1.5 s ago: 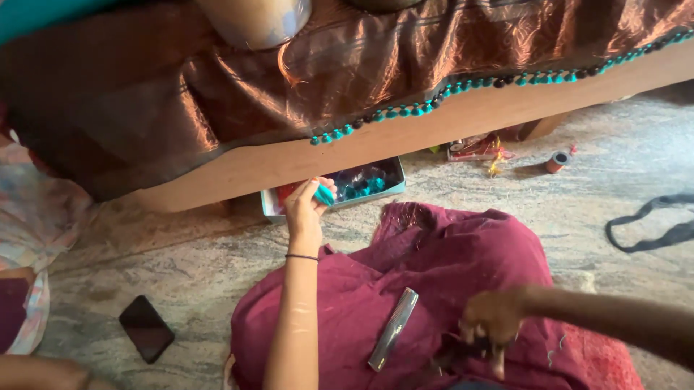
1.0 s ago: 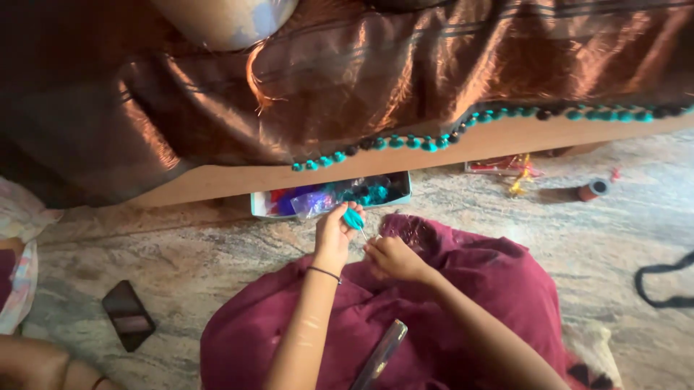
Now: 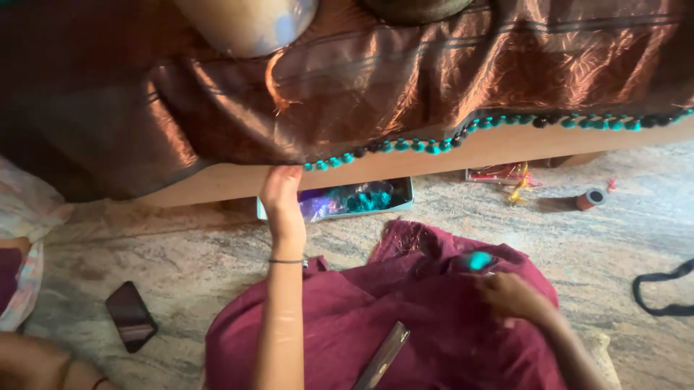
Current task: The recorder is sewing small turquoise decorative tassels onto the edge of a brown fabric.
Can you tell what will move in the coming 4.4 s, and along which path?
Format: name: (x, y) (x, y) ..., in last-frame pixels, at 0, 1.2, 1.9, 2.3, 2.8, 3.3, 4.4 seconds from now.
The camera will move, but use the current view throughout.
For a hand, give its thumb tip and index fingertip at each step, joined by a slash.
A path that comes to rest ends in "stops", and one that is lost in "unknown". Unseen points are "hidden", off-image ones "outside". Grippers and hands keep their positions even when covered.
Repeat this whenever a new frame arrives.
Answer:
turquoise thread tassel: (478, 260) (489, 280) stops
metal needle: (473, 275) (512, 313) stops
shiny brown fabric: (314, 97) (270, 80) (298, 83) (306, 99) (300, 87) (319, 83) (324, 94)
left hand: (292, 176)/(294, 172) (293, 156)/(300, 141) (333, 147)/(345, 141) (351, 152)/(355, 145) (321, 153)/(341, 148) (351, 160)/(357, 162) (333, 157)/(335, 151)
right hand: (480, 293)/(484, 298) (335, 181)/(334, 179) (570, 110)/(541, 105) (585, 109)/(552, 98) (598, 107)/(576, 104) (583, 114)/(564, 110) (358, 171)/(367, 161)

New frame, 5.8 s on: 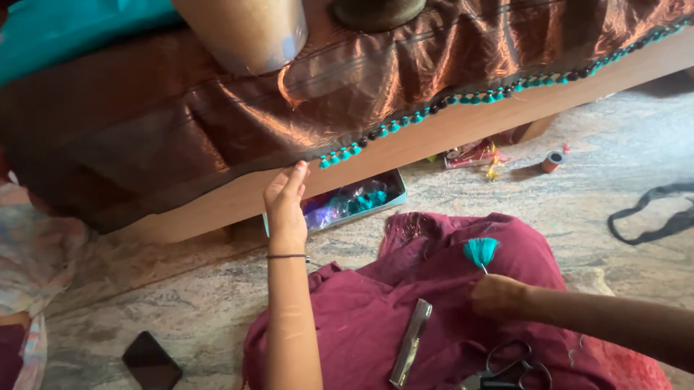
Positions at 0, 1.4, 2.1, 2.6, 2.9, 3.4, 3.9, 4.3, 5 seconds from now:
turquoise thread tassel: (480, 251) (336, 211) (324, 203) (320, 201) (321, 206) (329, 208) (324, 207) (315, 197) (324, 182)
metal needle: (485, 270) (330, 179) hidden hidden hidden (314, 173) (313, 169) hidden hidden
left hand: (300, 165)/(304, 166) (312, 171)/(319, 172) (307, 171)/(318, 173) (308, 173)/(317, 178) (306, 171)/(313, 177) (309, 170)/(319, 174) (308, 168)/(316, 174) (308, 170)/(315, 172) (306, 152)/(321, 183)
right hand: (481, 304)/(491, 305) (329, 183)/(327, 178) (324, 178)/(321, 175) (320, 179)/(319, 176) (323, 181)/(319, 176) (328, 183)/(325, 179) (324, 180)/(323, 176) (324, 170)/(324, 160) (339, 159)/(327, 169)

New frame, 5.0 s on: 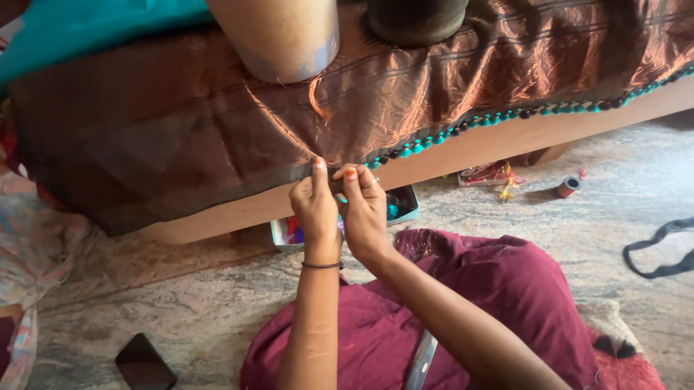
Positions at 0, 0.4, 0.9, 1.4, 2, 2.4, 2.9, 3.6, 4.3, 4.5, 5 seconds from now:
turquoise thread tassel: (342, 198) (343, 198) (341, 198) (337, 194) (336, 203) (330, 201) (319, 194) (322, 191) (327, 203) (327, 201) (333, 204)
metal needle: hidden hidden hidden hidden hidden (323, 149) (320, 155) (323, 194) (326, 226) hidden hidden
shiny brown fabric: (331, 114) (333, 113) (336, 114) (332, 114) (340, 122) (335, 117) (330, 117) (329, 122) (331, 128) (329, 130) (336, 127)
left hand: (316, 161)/(330, 193) (317, 161)/(330, 192) (316, 162)/(330, 189) (311, 170)/(325, 193) (324, 186)/(340, 179) (320, 185)/(335, 178) (311, 184)/(332, 177) (320, 185)/(301, 191) (321, 196)/(307, 202) (324, 197)/(307, 203) (328, 202)/(321, 201)
right hand: (351, 171)/(338, 180) (351, 171)/(339, 180) (349, 172)/(338, 182) (347, 175)/(338, 178) (339, 168)/(336, 169) (331, 153)/(332, 154) (331, 139)/(331, 135) (342, 214)/(333, 212) (352, 266)/(329, 259) (346, 257)/(336, 252) (329, 190)/(325, 199)

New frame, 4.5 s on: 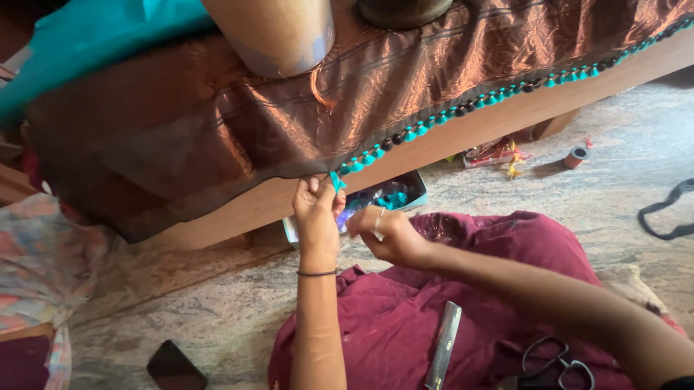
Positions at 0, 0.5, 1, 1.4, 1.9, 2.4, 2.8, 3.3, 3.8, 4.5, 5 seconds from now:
turquoise thread tassel: (337, 181) (343, 185) (351, 170) (344, 169) (335, 167) (328, 172) stops
metallic comb: (442, 346) (442, 346) (442, 346) (442, 346) (442, 346) (442, 346) (420, 285) (363, 180) (356, 167) (365, 170) (382, 170)
shiny brown fabric: (334, 110) (340, 109) (345, 102) (335, 107) (337, 99) (324, 101) (327, 102) (328, 99) (326, 106) (328, 100) (325, 100)
left hand: (334, 177)/(319, 185) (338, 184)/(331, 183) (341, 166)/(348, 175) (340, 178)/(338, 172) (326, 161)/(331, 166) (320, 161)/(329, 164) (319, 160)/(327, 164) (316, 162)/(323, 164) (315, 159)/(320, 159) (317, 158)/(323, 158) (317, 157)/(327, 162)
right hand: (360, 234)/(351, 230) (338, 170)/(335, 181) (345, 181)/(338, 184) (337, 169)/(327, 177) (334, 175)/(327, 182) (393, 258)/(391, 240) (436, 296)/(426, 295) (389, 207)/(381, 177) (368, 162)/(352, 155) (379, 175)/(373, 164) (397, 183)/(388, 177)

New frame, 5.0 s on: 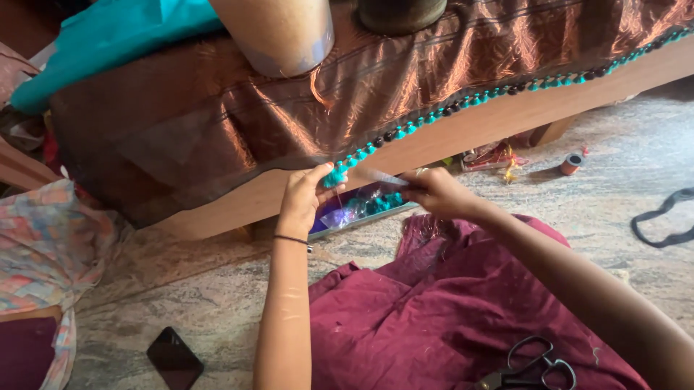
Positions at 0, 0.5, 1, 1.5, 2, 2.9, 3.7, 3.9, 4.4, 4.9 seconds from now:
metallic comb: (390, 180) (389, 179) (383, 192) (422, 282) (454, 356) stops
left hand: (327, 165)/(336, 170) (332, 166)/(331, 176) (325, 169)/(335, 177) (334, 185)/(345, 183) (331, 188)/(336, 177) (332, 187)/(340, 181) (341, 186)/(340, 187) (340, 189)/(340, 190) (335, 187)/(336, 188) (334, 185)/(334, 187)
right hand: (405, 192)/(395, 186) (376, 167)/(361, 167) (370, 192)/(345, 180) (410, 292)/(398, 298) (344, 178)/(343, 181) (341, 187)/(342, 191) (370, 199)/(362, 194) (390, 156)/(381, 154) (357, 111)/(355, 108) (353, 111)/(351, 111)

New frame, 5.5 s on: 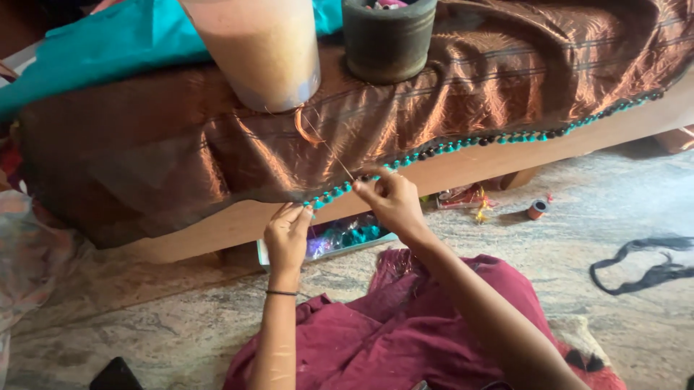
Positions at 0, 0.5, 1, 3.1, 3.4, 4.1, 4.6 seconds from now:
shiny brown fabric: (320, 144) (320, 139) (341, 129) (324, 136) (326, 130) (317, 127) (325, 129)
thin copper thread strand: (337, 158) hidden hidden (481, 305) (322, 217) (313, 108) (318, 110)
left hand: (307, 207)/(308, 211) (309, 205)/(307, 203) (313, 201)/(317, 199) (317, 200)/(317, 200) (315, 200)/(322, 202) (317, 202)/(321, 204) (317, 208)/(314, 206)

